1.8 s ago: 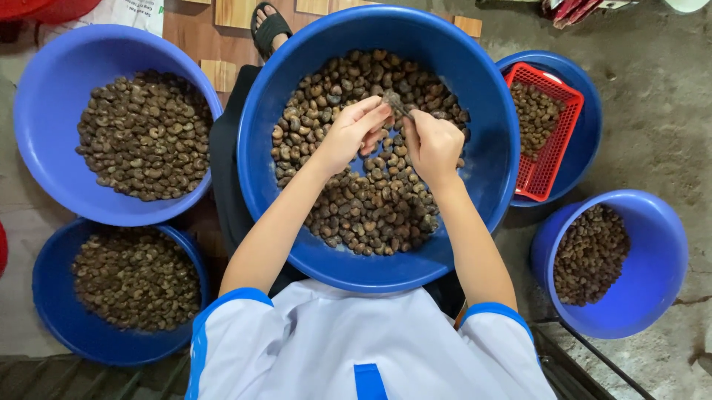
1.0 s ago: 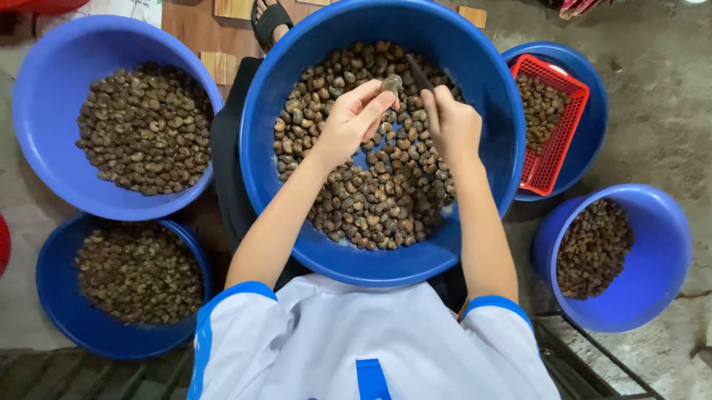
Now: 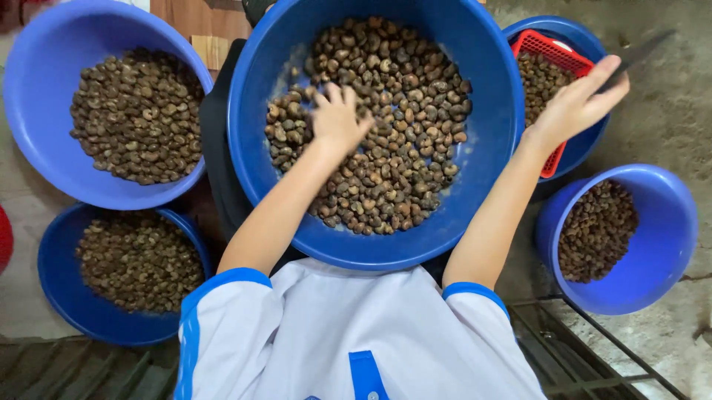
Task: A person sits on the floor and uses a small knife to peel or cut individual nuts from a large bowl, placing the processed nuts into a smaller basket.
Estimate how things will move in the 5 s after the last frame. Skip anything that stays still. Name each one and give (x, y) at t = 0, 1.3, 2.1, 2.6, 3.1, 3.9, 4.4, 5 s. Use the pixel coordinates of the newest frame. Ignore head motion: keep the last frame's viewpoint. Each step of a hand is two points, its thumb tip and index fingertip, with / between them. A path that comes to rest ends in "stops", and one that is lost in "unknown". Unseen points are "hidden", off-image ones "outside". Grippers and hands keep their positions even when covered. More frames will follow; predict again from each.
small dark knife: (632, 59) (546, 54) (434, 69) (442, 65) (428, 81) (437, 75) (443, 71) (432, 90)
brown cashew nut: hidden hidden (415, 97) (419, 93) (405, 69) (413, 94) (416, 81) (405, 65)
left hand: (374, 113)/(343, 85) (417, 210)/(410, 186) (414, 108)/(412, 93) (420, 103)/(431, 96) (407, 80)/(413, 76) (415, 103)/(410, 92) (414, 93)/(417, 74) (403, 76)/(402, 59)
right hand: (616, 64)/(627, 61) (538, 51)/(545, 47) (426, 84)/(423, 95) (427, 78)/(422, 88) (427, 88)/(442, 107) (418, 88)/(425, 99) (434, 84)/(433, 94) (432, 87)/(443, 103)

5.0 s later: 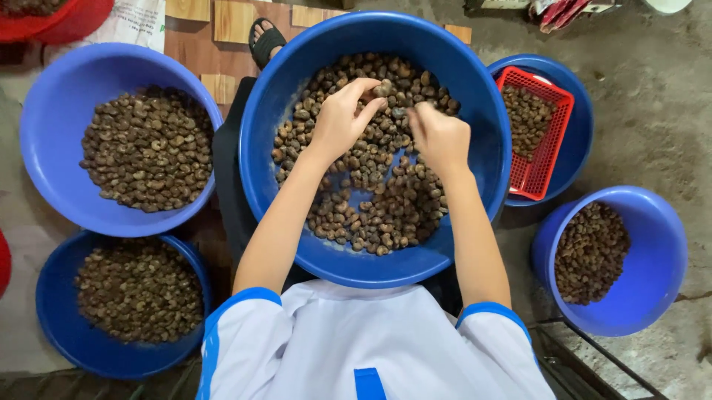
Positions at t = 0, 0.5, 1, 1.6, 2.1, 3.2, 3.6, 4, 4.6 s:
small dark knife: (409, 111) (421, 87) (413, 92) (551, 90) (445, 76) (404, 86) (421, 84) (407, 97) (416, 83)
brown cashew nut: (383, 89) (400, 111) (385, 94) hidden hidden hidden hidden hidden hidden
brown cashew nut: hidden hidden hidden hidden (391, 102) (392, 90) (399, 107) (382, 85) (401, 108)
left hand: (381, 98)/(379, 84) (398, 118)/(402, 100) (386, 97)/(388, 106) (366, 119)/(366, 99) (397, 110)/(391, 99) (387, 99)/(395, 89) (398, 113)/(402, 102) (381, 89)/(381, 83) (401, 113)/(404, 98)
right hand: (409, 108)/(421, 122) (411, 106)/(402, 109) (418, 103)/(413, 114) (518, 72)/(537, 77) (424, 92)/(432, 94) (409, 103)/(416, 109) (407, 98)/(402, 110) (411, 106)/(422, 120) (414, 102)/(403, 110)

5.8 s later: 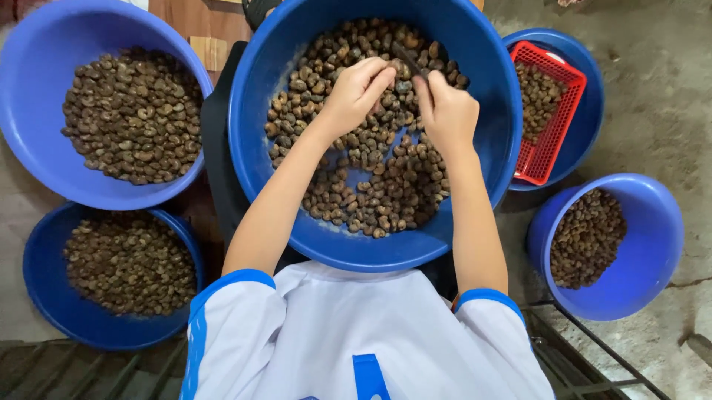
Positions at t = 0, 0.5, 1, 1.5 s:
small dark knife: (412, 62) (551, 70) (432, 66) (436, 59)
left hand: (391, 72)/(393, 85) (377, 89)/(381, 65) (399, 94)/(397, 84) (407, 93)/(414, 88)
right hand: (419, 79)/(427, 87) (524, 59)/(535, 62) (417, 84)/(427, 70) (418, 83)/(415, 72)

